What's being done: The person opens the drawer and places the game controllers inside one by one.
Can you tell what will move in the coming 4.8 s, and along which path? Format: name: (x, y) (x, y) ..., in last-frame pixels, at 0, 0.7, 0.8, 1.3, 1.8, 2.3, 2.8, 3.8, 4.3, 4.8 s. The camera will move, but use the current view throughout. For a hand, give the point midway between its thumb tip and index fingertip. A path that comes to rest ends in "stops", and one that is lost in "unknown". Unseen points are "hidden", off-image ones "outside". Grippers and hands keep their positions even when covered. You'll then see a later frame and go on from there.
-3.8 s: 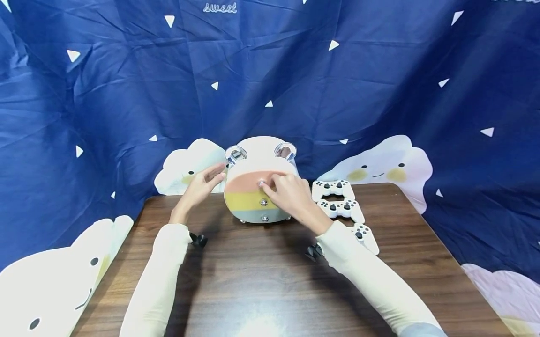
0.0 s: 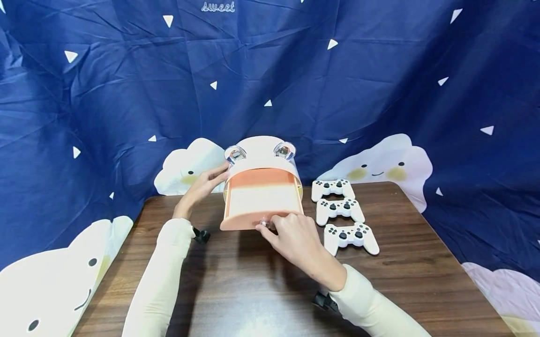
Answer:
white game controller: (351, 235) (351, 235) (351, 235) (351, 235) (351, 235) (347, 236) (347, 236) (345, 234) (348, 220) (351, 202)
right hand: (272, 230) (322, 215) (332, 214) (346, 217) (349, 228) (351, 236) (352, 241) (355, 238) (360, 225) (359, 206)

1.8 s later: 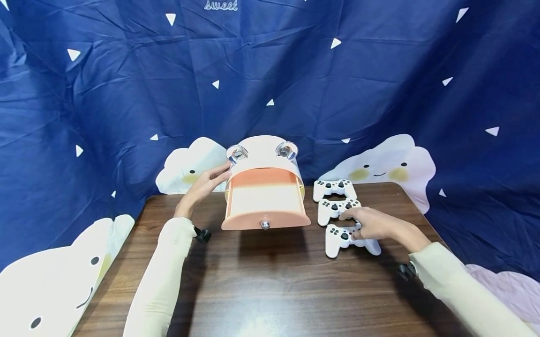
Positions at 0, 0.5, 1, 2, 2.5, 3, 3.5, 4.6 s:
white game controller: (352, 238) (352, 237) (352, 238) (351, 236) (356, 221) (358, 202) (352, 187) (299, 169)
right hand: (351, 228) (353, 237) (353, 241) (357, 239) (362, 225) (361, 206) (352, 190) (309, 169)

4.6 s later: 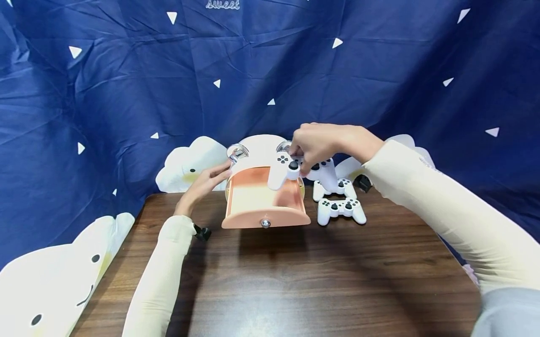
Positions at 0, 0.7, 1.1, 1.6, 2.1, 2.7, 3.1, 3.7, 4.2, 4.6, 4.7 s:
white game controller: (301, 168) (278, 184) (273, 188) (268, 189) stops
right hand: (310, 169) (282, 183) (275, 188) (272, 189) (273, 188) (273, 172) (280, 173) (283, 209) (278, 238) (274, 236) (273, 234)

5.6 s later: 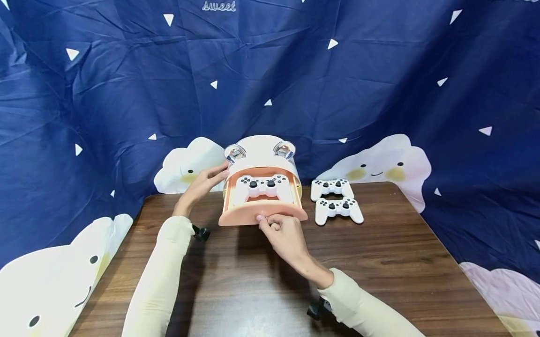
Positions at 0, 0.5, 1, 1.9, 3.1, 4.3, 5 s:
pink drawer: (262, 212) (260, 196) (259, 187) (258, 180) stops
right hand: (269, 225) (269, 209) (270, 199) (266, 188) (275, 198) (267, 205) (267, 221)

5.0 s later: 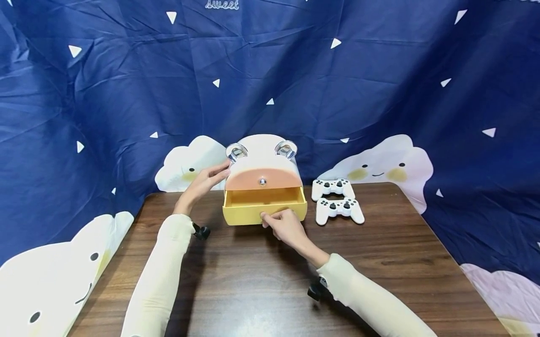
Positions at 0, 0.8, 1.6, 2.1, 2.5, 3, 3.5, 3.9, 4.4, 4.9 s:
yellow drawer: (262, 211) (264, 227) (265, 234) stops
right hand: (269, 221) (268, 240) (271, 247) (270, 247) (270, 248) (288, 241) (326, 212) (337, 196) (341, 195) (341, 201)

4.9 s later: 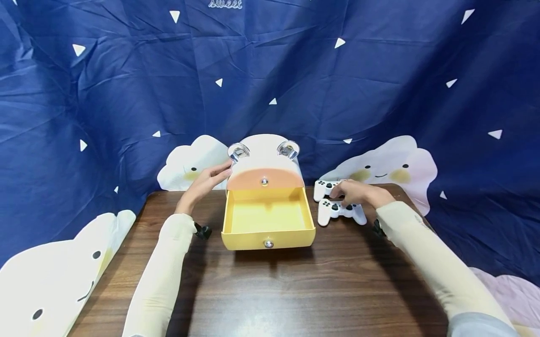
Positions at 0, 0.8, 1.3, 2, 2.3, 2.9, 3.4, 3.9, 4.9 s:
white game controller: (342, 209) (342, 208) (341, 210) (343, 208) (345, 206) (348, 200) (349, 184) (344, 181) (323, 179)
right hand: (344, 202) (344, 210) (347, 212) (348, 209) (349, 207) (350, 198) (351, 181) (344, 176) (323, 177)

